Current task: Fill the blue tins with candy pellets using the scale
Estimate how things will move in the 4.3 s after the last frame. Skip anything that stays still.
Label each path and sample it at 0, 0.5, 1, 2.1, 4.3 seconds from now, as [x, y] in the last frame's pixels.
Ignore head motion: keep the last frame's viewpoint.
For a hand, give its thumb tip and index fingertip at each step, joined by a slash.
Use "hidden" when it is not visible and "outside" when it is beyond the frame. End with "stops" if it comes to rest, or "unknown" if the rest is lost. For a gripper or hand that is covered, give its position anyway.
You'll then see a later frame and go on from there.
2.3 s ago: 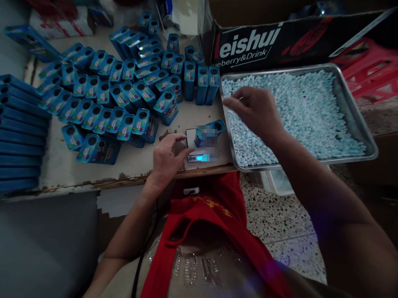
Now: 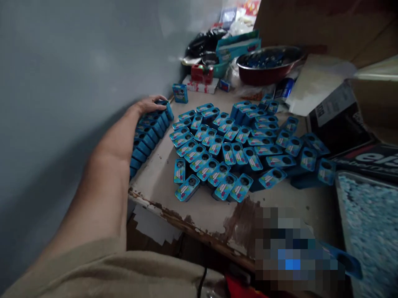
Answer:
blue candy tin: [164, 111] [172, 109] [180, 106] stops
blue candy tin: hidden [330, 243] [330, 243] [329, 246] [339, 243]

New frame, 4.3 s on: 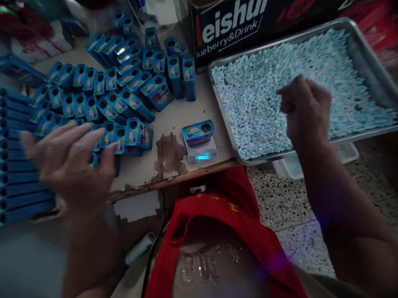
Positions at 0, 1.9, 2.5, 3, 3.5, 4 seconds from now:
blue candy tin: [198, 133] [239, 86] [196, 133] [200, 136] stops
left hand: [136, 148]/[113, 134] [237, 86]/[237, 78] [201, 141]/[186, 132] [167, 160]/[157, 151] [150, 174]/[142, 167] [174, 158]/[164, 145]
right hand: [292, 72]/[280, 94] [254, 84]/[252, 86] [250, 93]/[255, 86] [236, 102]/[237, 99] [218, 118]/[223, 115] [219, 113]/[223, 111]

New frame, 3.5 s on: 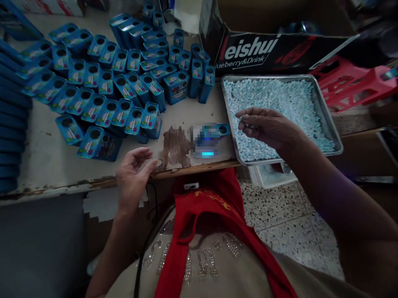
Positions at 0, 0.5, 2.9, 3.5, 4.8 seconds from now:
blue candy tin: [207, 84] [207, 84] [207, 84] [207, 84] [239, 105]
left hand: [158, 160]/[148, 152] [187, 147]/[179, 133] [126, 127]/[124, 107] [204, 143]/[189, 121] [237, 106]/[238, 95]
right hand: [235, 118]/[239, 116] [239, 113]/[240, 112] [242, 142]/[239, 129] [252, 120]/[257, 119] [251, 106]/[245, 110]

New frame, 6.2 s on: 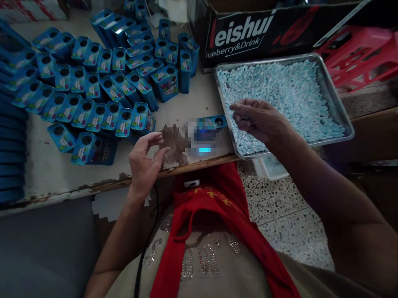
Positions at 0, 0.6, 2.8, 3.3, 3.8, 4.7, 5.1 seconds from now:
blue candy tin: [185, 71] [185, 71] hidden [197, 128] [199, 130] stops
left hand: [169, 148]/[161, 135] [193, 139]/[190, 127] unknown
right hand: [226, 106]/[236, 112] [220, 102]/[223, 114] unknown

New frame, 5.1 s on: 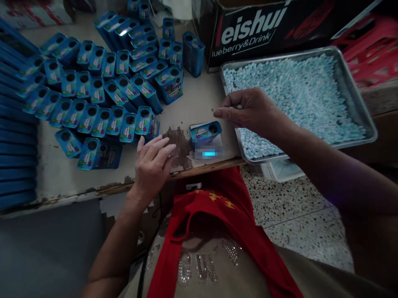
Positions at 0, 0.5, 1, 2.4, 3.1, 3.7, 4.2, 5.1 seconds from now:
blue candy tin: [205, 133] [205, 133] [205, 133] [205, 133] [205, 133] [205, 133] [205, 133] [240, 96]
left hand: [174, 153]/[176, 149] [177, 154]/[180, 151] [181, 155]/[184, 151] [180, 156]/[184, 150] [181, 156]/[184, 151] [182, 155]/[184, 148] [188, 153]/[183, 137] [233, 101]/[242, 98]
right hand: [205, 115]/[223, 120] [200, 127]/[213, 127] [207, 130]/[211, 128] [209, 132]/[206, 130] [242, 81]/[249, 76] [225, 105]/[228, 104] [227, 108]/[231, 108] [252, 88]/[244, 102]

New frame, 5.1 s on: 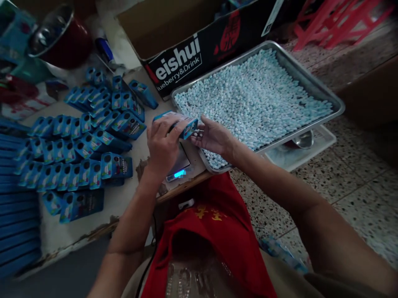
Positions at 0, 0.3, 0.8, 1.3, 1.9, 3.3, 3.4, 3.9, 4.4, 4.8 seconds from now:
blue candy tin: [179, 126] [170, 131] [169, 160] [169, 160] [169, 160] [133, 197] [143, 187] [162, 171] [160, 173] [145, 187]
left hand: [180, 128]/[188, 122] [175, 136]/[165, 127] [175, 164]/[165, 155] [161, 167]/[152, 162] [158, 168]/[152, 165] [147, 198]/[134, 184] [157, 190]/[144, 176] [170, 175]/[162, 161] [167, 178]/[159, 164] [158, 190]/[147, 176]
right hand: [198, 109]/[196, 123] [200, 119]/[198, 124] [198, 119]/[197, 117] [203, 121]/[202, 117] [203, 127]/[201, 122] [213, 132]/[209, 127] [216, 135]/[212, 134] [212, 138]/[212, 138] [190, 142]/[191, 144] [145, 156]/[143, 157]

